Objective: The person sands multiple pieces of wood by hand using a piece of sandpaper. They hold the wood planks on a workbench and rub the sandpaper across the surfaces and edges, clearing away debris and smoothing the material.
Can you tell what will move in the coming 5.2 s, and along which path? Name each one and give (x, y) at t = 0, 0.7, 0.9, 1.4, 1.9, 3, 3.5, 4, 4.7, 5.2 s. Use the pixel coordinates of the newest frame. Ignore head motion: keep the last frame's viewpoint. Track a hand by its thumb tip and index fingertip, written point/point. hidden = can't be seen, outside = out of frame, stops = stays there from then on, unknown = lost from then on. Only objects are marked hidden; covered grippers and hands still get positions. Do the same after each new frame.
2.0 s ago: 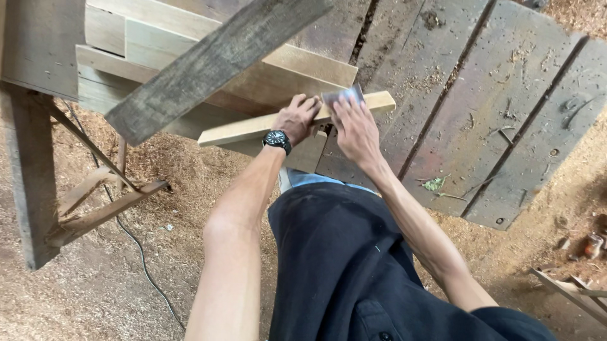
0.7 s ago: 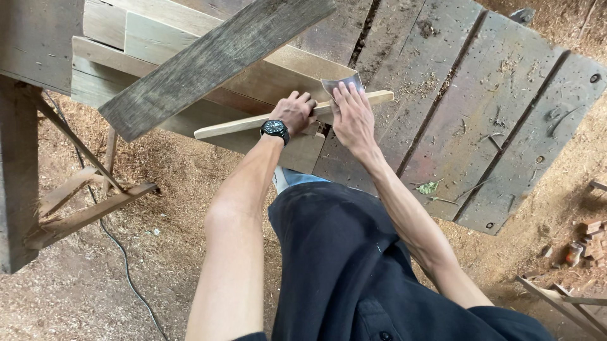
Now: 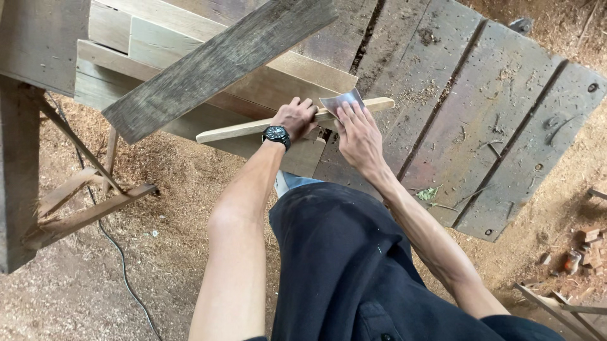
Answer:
piece of sandpaper: (342, 102) (345, 98) (339, 106) (343, 93) (352, 90) (334, 91) (332, 99) (332, 92) (333, 90) (337, 93)
right hand: (337, 123)/(341, 108) (339, 115)/(341, 101) (332, 127)/(337, 111) (335, 105)/(341, 92) (349, 102)/(345, 99) (333, 112)/(338, 95) (331, 125)/(334, 106) (327, 105)/(332, 91) (331, 112)/(335, 95) (336, 114)/(340, 98)

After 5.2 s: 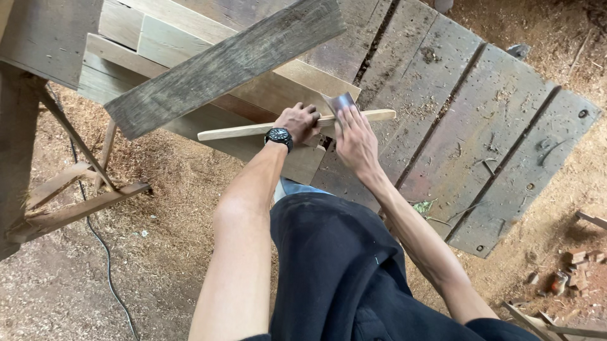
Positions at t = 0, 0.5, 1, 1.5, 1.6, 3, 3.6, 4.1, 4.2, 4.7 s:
right hand: (338, 125)/(343, 109) (337, 126)/(342, 111) (327, 115)/(334, 105) (330, 131)/(334, 114) (329, 115)/(336, 102) (331, 119)/(338, 105) (333, 113)/(337, 109) (334, 122)/(338, 107) (330, 113)/(335, 102) (340, 117)/(343, 97)

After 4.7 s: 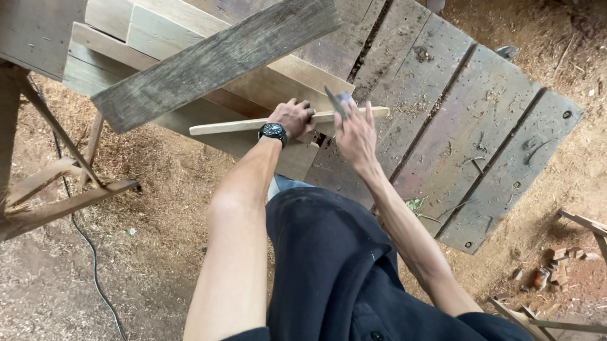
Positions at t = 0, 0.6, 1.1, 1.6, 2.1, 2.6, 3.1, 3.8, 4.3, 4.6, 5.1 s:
piece of sandpaper: (340, 102) (341, 105) (341, 106) (346, 100) (347, 104) (344, 101) (344, 96) (335, 98) (333, 97) (327, 97) (318, 104)
right hand: (337, 114)/(341, 94) (338, 119)/(345, 98) (339, 113)/(341, 102) (347, 109)/(351, 128) (343, 112)/(348, 111) (337, 111)/(345, 92) (338, 107)/(344, 93) (330, 119)/(333, 98) (327, 108)/(327, 95) (323, 107)/(324, 99) (316, 123)/(320, 108)

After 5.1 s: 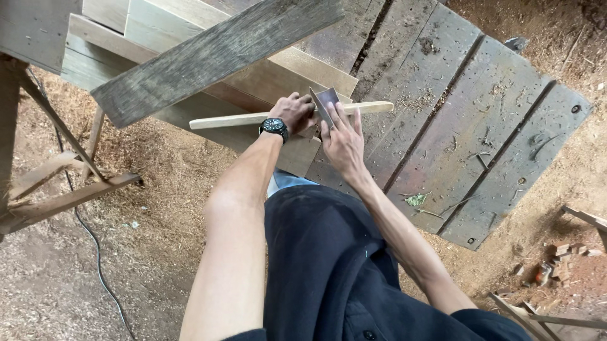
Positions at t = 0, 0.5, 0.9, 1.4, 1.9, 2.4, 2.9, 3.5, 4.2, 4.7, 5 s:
piece of sandpaper: (324, 103) (331, 95) (336, 101) (349, 94) (353, 97) (354, 102) (356, 93) stops
right hand: (322, 122)/(326, 107) (329, 109)/(336, 99) (335, 116)/(341, 102) (347, 107)/(352, 96) (351, 112)/(358, 93) (353, 117)/(359, 109) (353, 102)/(359, 120) (358, 107)/(359, 118) (363, 106)/(366, 113) (359, 105)/(360, 108) (358, 106)/(359, 104)

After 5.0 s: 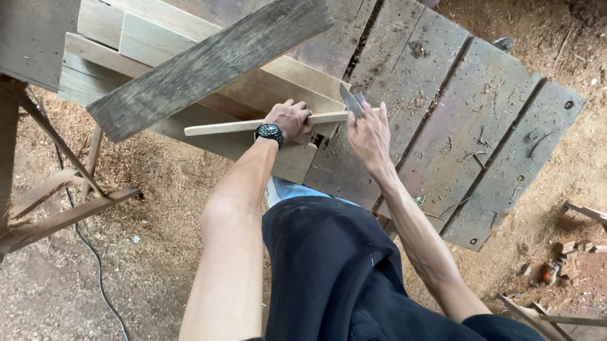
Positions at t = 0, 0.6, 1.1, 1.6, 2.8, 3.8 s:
piece of sandpaper: (353, 100) (349, 103) (348, 108) (340, 97) (323, 103) (345, 101)
right hand: (353, 111)/(354, 108) (347, 118)/(351, 108) (344, 121)/(350, 109) (339, 107)/(343, 116) (320, 119)/(324, 109) (345, 116)/(349, 104)

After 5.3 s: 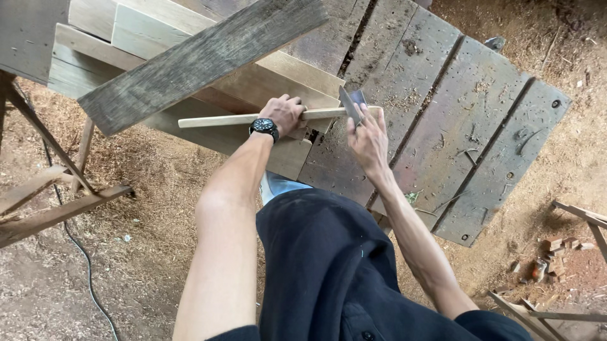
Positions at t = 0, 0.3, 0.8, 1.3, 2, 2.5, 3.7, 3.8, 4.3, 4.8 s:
piece of sandpaper: (353, 102) (355, 102) (350, 98) (354, 103) (350, 99) (354, 104) (363, 102) (364, 97) (361, 104) (360, 103)
right hand: (351, 117)/(352, 118) (357, 118)/(359, 133) (353, 102)/(357, 125) (354, 110)/(354, 126) (349, 111)/(352, 111) (355, 115)/(351, 117) (359, 114)/(360, 107) (361, 112)/(361, 127) (357, 119)/(362, 98) (356, 121)/(363, 102)

